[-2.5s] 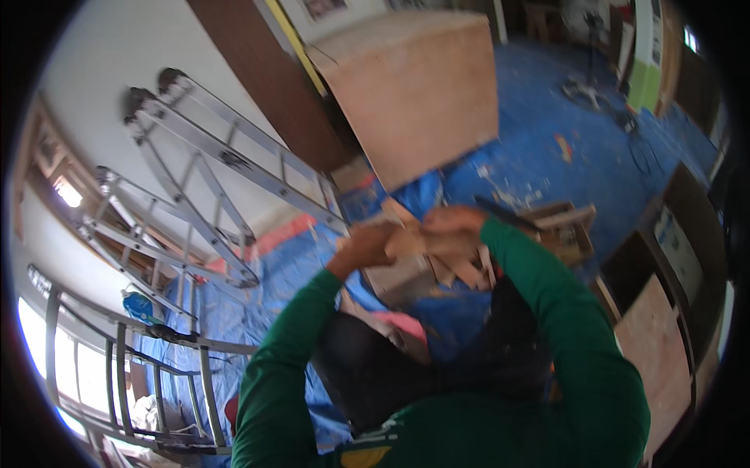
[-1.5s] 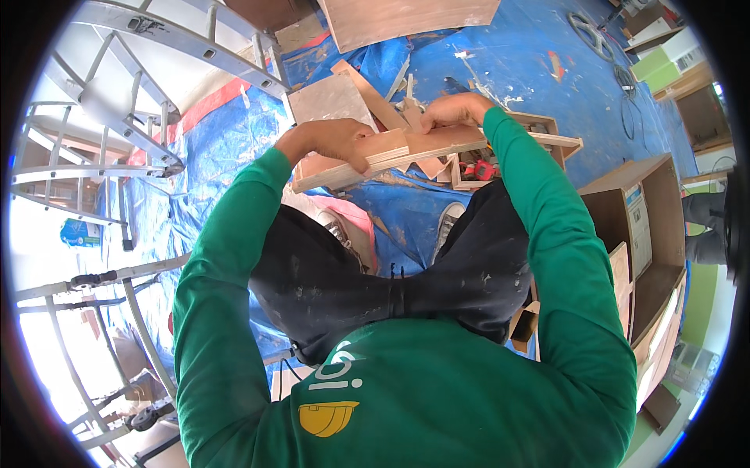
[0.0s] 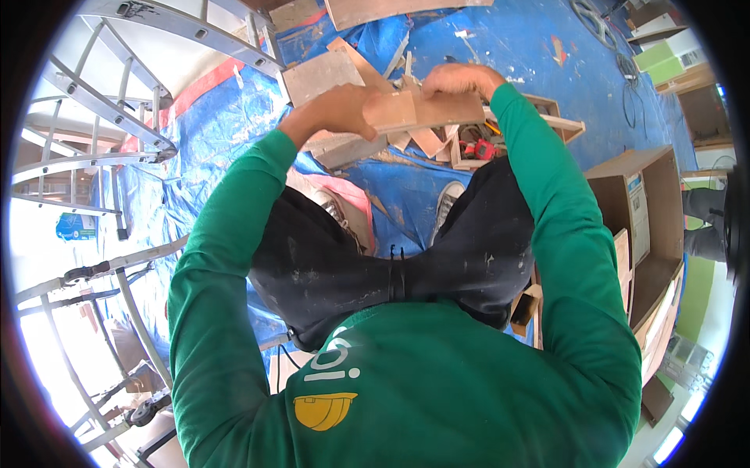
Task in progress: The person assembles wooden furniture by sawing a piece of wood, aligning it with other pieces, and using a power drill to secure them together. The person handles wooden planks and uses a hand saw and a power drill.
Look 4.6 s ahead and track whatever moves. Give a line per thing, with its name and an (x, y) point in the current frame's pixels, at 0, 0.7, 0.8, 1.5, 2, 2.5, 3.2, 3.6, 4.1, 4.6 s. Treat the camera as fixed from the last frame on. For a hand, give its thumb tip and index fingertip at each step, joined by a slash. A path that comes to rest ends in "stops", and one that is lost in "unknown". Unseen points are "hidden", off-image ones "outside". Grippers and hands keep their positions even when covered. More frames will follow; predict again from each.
long plywood strip: (404, 119) (404, 123) (404, 123) (391, 114) (373, 110) (358, 110) (352, 113) (328, 127) (262, 114) (274, 123)
short plywood piece: (363, 119) (353, 125) (354, 124) (340, 117) (238, 131) hidden hidden hidden hidden hidden
hand saw with wooden handle: (524, 95) (524, 95) (524, 95) (524, 95) (524, 95) (524, 95) (524, 95) (511, 96) (534, 109) (611, 133)
left hand: (369, 138)/(377, 101) (362, 143)/(370, 106) (362, 144)/(370, 107) (349, 138)/(355, 101) (254, 137)/(240, 119) (377, 88)/(374, 85) (377, 89)/(374, 94) (368, 98)/(371, 87) (309, 79)/(306, 75) (300, 100)/(303, 87)
right hand: (419, 93)/(428, 97) (420, 98)/(432, 106) (422, 98)/(434, 105) (420, 93)/(420, 92) (412, 81)/(418, 83) (387, 85)/(395, 85) (520, 60)/(528, 54) (497, 140)/(513, 119) (508, 112)/(519, 105) (513, 115)/(509, 113)

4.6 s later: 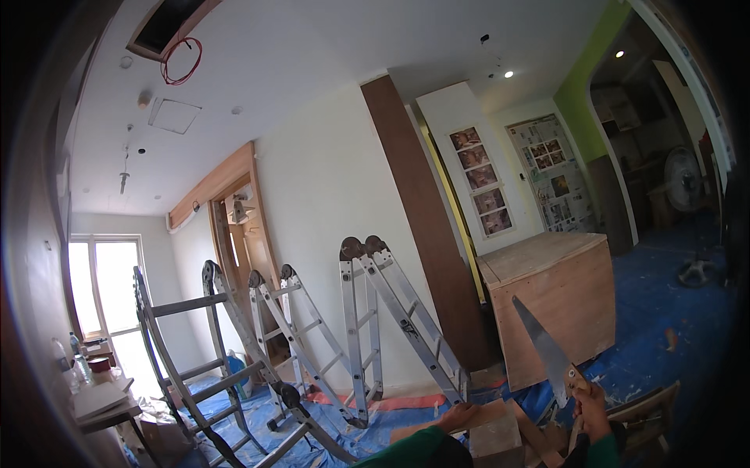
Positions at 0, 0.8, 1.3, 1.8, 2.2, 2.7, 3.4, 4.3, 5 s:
long plywood strip: (455, 421) (485, 425) (504, 441) stops
hand saw with wooden handle: (553, 356) (565, 383) (543, 412) (535, 421) (531, 418) (526, 416) (531, 409) (529, 416) (527, 419)
left hand: (474, 412)/(478, 406) (513, 411)/(511, 413) (525, 427)/(523, 430) (527, 431)/(527, 425) (523, 440)/(526, 425) stops
right hand: (577, 391)/(576, 392) (582, 412)/(586, 405) (553, 449)/(562, 441) (539, 459)/(550, 447) (534, 458)/(546, 436) (537, 455)/(546, 436) (542, 442)/(550, 426) (549, 465)/(556, 441) (550, 465)/(557, 442)

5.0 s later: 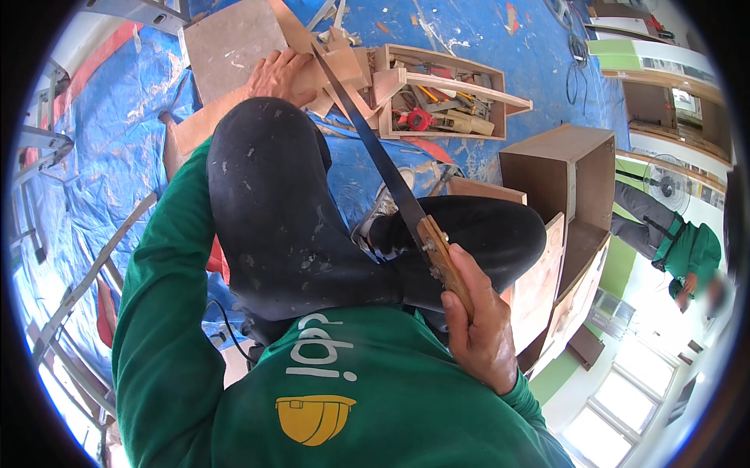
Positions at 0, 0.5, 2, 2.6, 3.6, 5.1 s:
hand saw with wooden handle: (391, 178) (347, 106) (354, 106) (330, 55) (370, 139) (371, 137)
right hand: (448, 295)/(458, 245) (387, 180)/(390, 132) (399, 190)/(402, 141) (364, 105)/(365, 70) (418, 226)/(420, 176) (416, 220)/(418, 171)

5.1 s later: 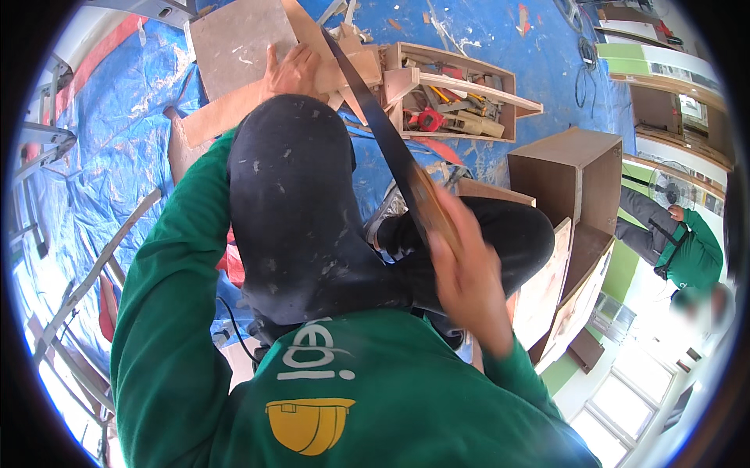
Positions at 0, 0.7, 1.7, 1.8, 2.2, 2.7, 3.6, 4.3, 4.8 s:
hand saw with wooden handle: (390, 140) (372, 104) (388, 144) (394, 153) (363, 82) (350, 74) (341, 80) (386, 150) (327, 47)
right hand: (433, 227)/(438, 177) (406, 162)/(411, 119) (437, 240)/(441, 189) (449, 262)/(455, 211) (387, 139)/(395, 98) (374, 139)/(385, 97) (368, 158)/(380, 108) (436, 248)/(440, 187) (357, 112)/(361, 72)

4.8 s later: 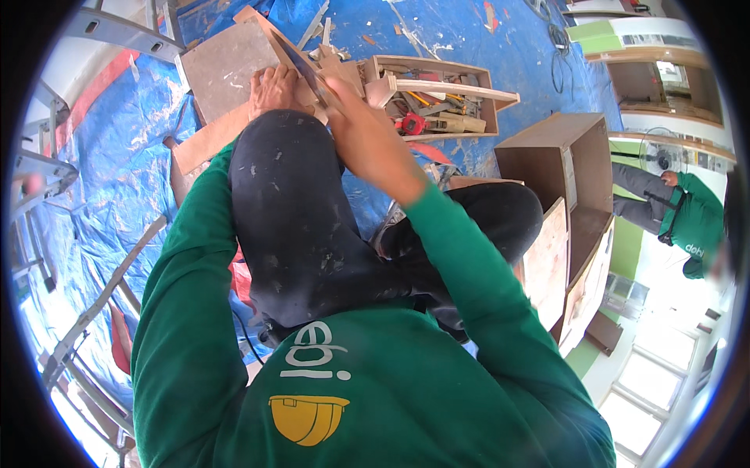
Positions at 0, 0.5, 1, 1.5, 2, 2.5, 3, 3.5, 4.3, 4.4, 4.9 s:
hand saw with wooden handle: (305, 68) (297, 59) (318, 93) (348, 137) (348, 139) (326, 111) (305, 70) (315, 88) (303, 66) (314, 93) (301, 66)
right hand: (338, 121)/(337, 86) (328, 107)/(331, 75) (357, 141)/(356, 106) (399, 204)/(396, 155) (398, 203)/(394, 152) (366, 163)/(364, 122) (334, 118)/(334, 86) (349, 137)/(349, 103) (329, 111)/(330, 80) (349, 145)/(347, 106) (331, 111)/(332, 79)

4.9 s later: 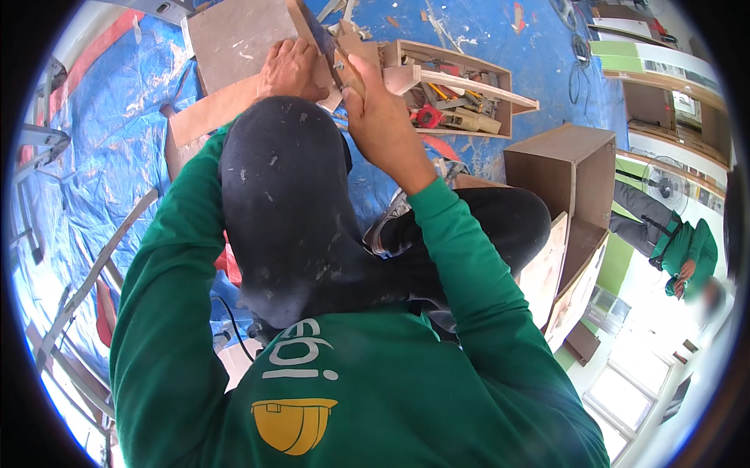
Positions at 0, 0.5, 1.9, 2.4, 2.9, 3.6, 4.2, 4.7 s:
hand saw with wooden handle: (326, 44) (359, 115) (354, 108) (388, 172) (346, 95) (358, 119) (353, 102) (338, 53)
right hand: (353, 98)/(358, 63) (389, 174)/(394, 129) (382, 170)/(389, 128) (430, 266)/(437, 217) (371, 157)/(380, 112) (391, 198)/(402, 150) (377, 166)/(387, 122) (354, 111)/(366, 72)

